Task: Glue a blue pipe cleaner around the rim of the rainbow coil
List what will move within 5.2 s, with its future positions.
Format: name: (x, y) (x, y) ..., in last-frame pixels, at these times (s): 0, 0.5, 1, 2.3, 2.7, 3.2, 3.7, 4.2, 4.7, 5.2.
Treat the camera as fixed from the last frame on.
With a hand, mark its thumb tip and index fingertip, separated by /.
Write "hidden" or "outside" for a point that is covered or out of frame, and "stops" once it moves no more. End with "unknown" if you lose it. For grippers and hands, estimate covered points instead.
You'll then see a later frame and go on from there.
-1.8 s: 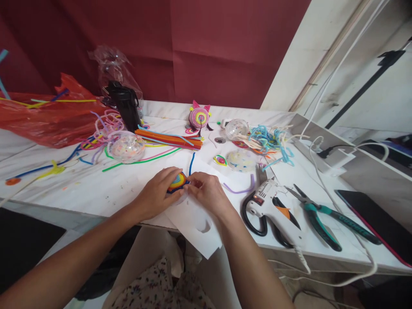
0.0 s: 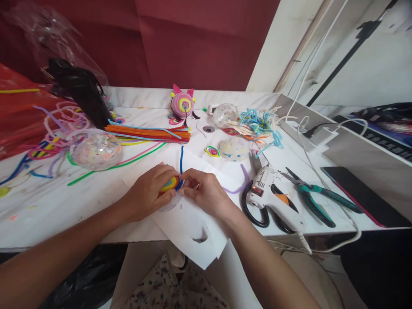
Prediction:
rainbow pipe cleaner coil on a clear dome: (169, 185) (166, 185) (161, 187) stops
white hot glue gun: (270, 195) (270, 195) (270, 195) (264, 187) (263, 186) (300, 224) (219, 215) (216, 212) (215, 218) (213, 221)
left hand: (174, 189)/(180, 180) (168, 190)/(177, 178) (165, 195)/(174, 176) (161, 190)/(173, 174) (163, 193)/(172, 175) (161, 194)/(173, 176) (163, 194)/(174, 175) stops
right hand: (182, 191)/(177, 184) (178, 203)/(175, 181) (172, 207)/(172, 184) (285, 218)/(266, 195) (275, 208)/(268, 192) (284, 241)/(272, 225) (217, 223)/(202, 232) (209, 223)/(200, 242) (211, 226)/(198, 252) (210, 230)/(197, 259)

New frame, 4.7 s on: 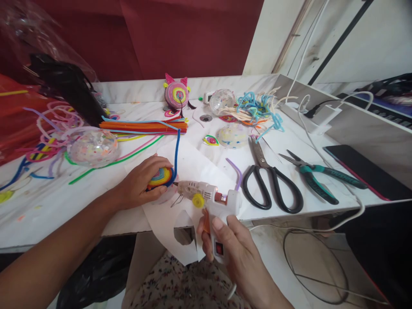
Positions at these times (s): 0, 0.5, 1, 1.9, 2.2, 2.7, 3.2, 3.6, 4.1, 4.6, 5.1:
white hot glue gun: (216, 203) (213, 206) (216, 200) (213, 185) (216, 192) (217, 198) (214, 186) (215, 186) (217, 199) (215, 204) (217, 205)
right hand: (211, 211)/(201, 237) (211, 214)/(200, 243) (211, 207)/(204, 235) (209, 186)/(200, 211) (210, 197)/(204, 223) (212, 203)/(207, 235) (209, 189)/(200, 213) (209, 188)/(201, 214) (212, 203)/(204, 237) (213, 208)/(200, 243) (215, 210)/(199, 233)

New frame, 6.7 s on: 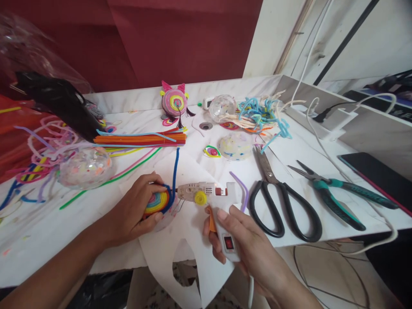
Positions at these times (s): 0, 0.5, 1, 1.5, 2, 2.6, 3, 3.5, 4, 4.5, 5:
white hot glue gun: (217, 200) (216, 195) (219, 200) (218, 203) (225, 215) (243, 223) (285, 209) (270, 194) (282, 204) stops
right hand: (212, 204)/(206, 233) (210, 197)/(207, 229) (213, 203)/(212, 237) (214, 205)/(210, 240) (220, 221)/(215, 252) (241, 238)/(217, 237) (297, 239)/(297, 212) (277, 211)/(274, 194) (202, 201)/(192, 199) (172, 185)/(170, 175) (170, 182)/(168, 170)

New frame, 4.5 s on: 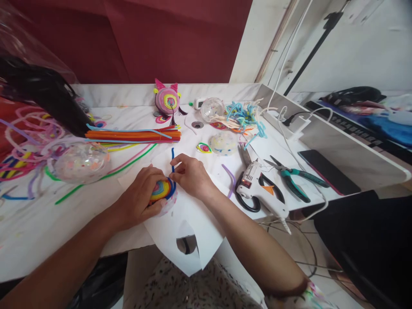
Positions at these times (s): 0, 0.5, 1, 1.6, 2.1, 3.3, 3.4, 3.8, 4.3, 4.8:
blue pipe cleaner: (173, 171) (170, 171) (165, 168) (157, 170) (171, 185) (162, 168) (161, 168) (171, 187) stops
right hand: (171, 177)/(169, 168) (168, 175)/(167, 164) (165, 172)/(163, 169) (165, 174)/(157, 172) (162, 173)/(159, 173) (175, 189)/(167, 189) (176, 190)/(168, 192) (176, 192)/(169, 193) (177, 191)/(170, 195) (178, 190)/(168, 192)

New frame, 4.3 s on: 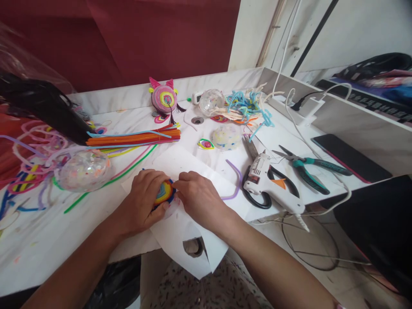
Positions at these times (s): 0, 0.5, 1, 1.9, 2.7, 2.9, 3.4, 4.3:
rainbow pipe cleaner coil on a clear dome: (164, 193) (165, 192) (163, 192) (157, 193) (154, 191) (155, 191) (153, 191) (151, 192)
blue pipe cleaner: (173, 189) (173, 187) (166, 172) (168, 172) (173, 176) (172, 176) (170, 177) (170, 181)
white paper sheet with a cut-out hole: (187, 210) (187, 210) (187, 210) (187, 210) (180, 229) (180, 229) (173, 234) (166, 242)
left hand: (162, 199)/(171, 180) (162, 198)/(170, 182) (163, 198)/(170, 183) (157, 204)/(155, 183) (155, 204)/(156, 179) (162, 199)/(157, 178) (158, 197)/(157, 178) (155, 198)/(160, 178)
right hand: (180, 191)/(174, 196) (181, 191)/(171, 193) (180, 190)/(169, 190) (181, 195)/(168, 193) (167, 213)/(159, 203) (170, 210)/(159, 206) (168, 217)/(158, 204) (164, 209)/(153, 211)

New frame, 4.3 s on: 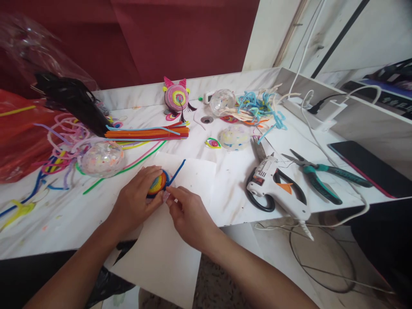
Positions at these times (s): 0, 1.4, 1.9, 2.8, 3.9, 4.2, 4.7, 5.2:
blue pipe cleaner: (175, 175) (174, 176) (175, 175) (176, 174) (173, 173) (168, 171) (165, 170) (165, 170)
white paper sheet with a cut-out hole: (167, 229) (158, 229) stops
right hand: (168, 200)/(158, 201) (174, 192)/(162, 191) (177, 190)/(166, 187) (178, 190)/(167, 183) (174, 176)/(166, 170) (171, 174)/(162, 172) (170, 174)/(160, 165) (169, 175)/(157, 172)

